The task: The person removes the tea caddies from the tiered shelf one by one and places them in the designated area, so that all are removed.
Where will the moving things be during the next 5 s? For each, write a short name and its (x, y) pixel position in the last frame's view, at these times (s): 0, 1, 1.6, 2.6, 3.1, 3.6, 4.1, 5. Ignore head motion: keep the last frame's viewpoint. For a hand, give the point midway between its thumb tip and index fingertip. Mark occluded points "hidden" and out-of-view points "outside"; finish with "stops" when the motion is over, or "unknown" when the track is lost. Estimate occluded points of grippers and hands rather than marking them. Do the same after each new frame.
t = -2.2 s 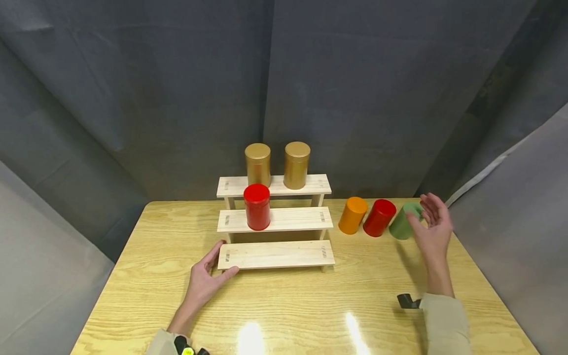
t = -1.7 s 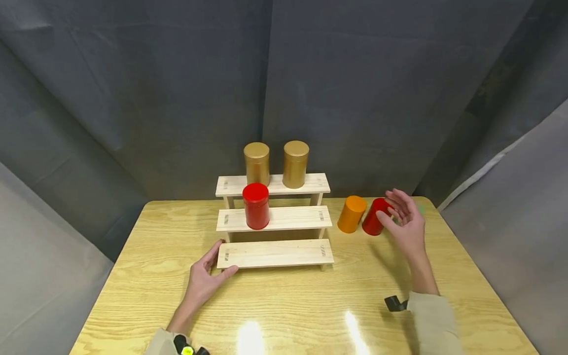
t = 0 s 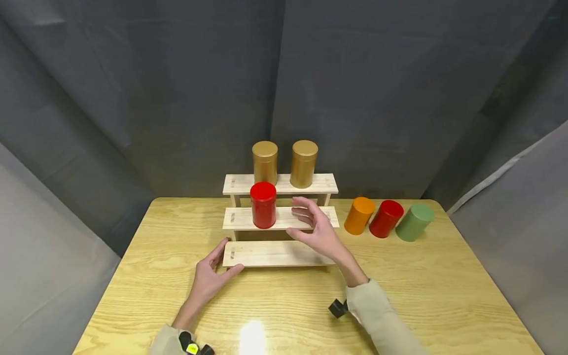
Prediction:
red tea caddy: (264, 205) (263, 205) (268, 204) (285, 208) (300, 209) (318, 211) (343, 213) (369, 225)
right hand: (303, 213) (277, 204) (280, 203) (298, 206) (311, 207) (329, 209) (353, 211) (377, 222)

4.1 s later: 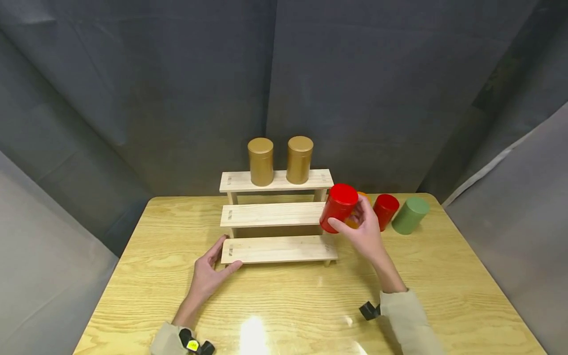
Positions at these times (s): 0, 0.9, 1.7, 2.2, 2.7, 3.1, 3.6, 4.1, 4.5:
red tea caddy: (339, 208) (362, 216) (356, 231) stops
right hand: (349, 206) (373, 216) (372, 227) (372, 227) (377, 223) (378, 210) (364, 193) (343, 179) (334, 172)

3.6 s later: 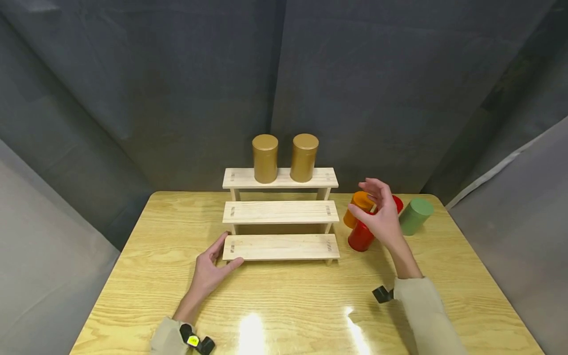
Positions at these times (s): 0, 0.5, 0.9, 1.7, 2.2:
right hand: (368, 193) (348, 178) (339, 171) (321, 159) (314, 159)

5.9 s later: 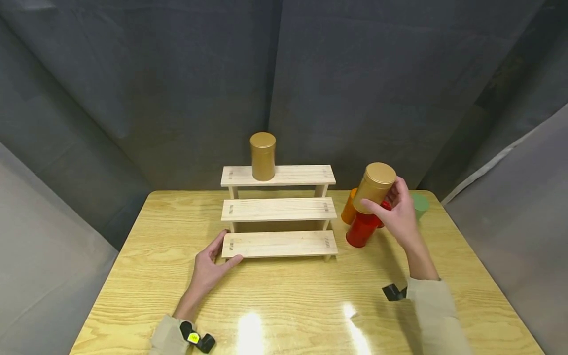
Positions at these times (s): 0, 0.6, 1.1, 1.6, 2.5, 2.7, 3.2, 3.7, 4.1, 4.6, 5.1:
gold tea caddy: (375, 187) (397, 197) (409, 208) (410, 216) (396, 232) (395, 232) (391, 231) stops
right hand: (381, 188) (402, 196) (414, 206) (415, 218) (404, 229) (402, 230) (399, 229) (400, 228) (404, 222) (404, 211) (384, 198)

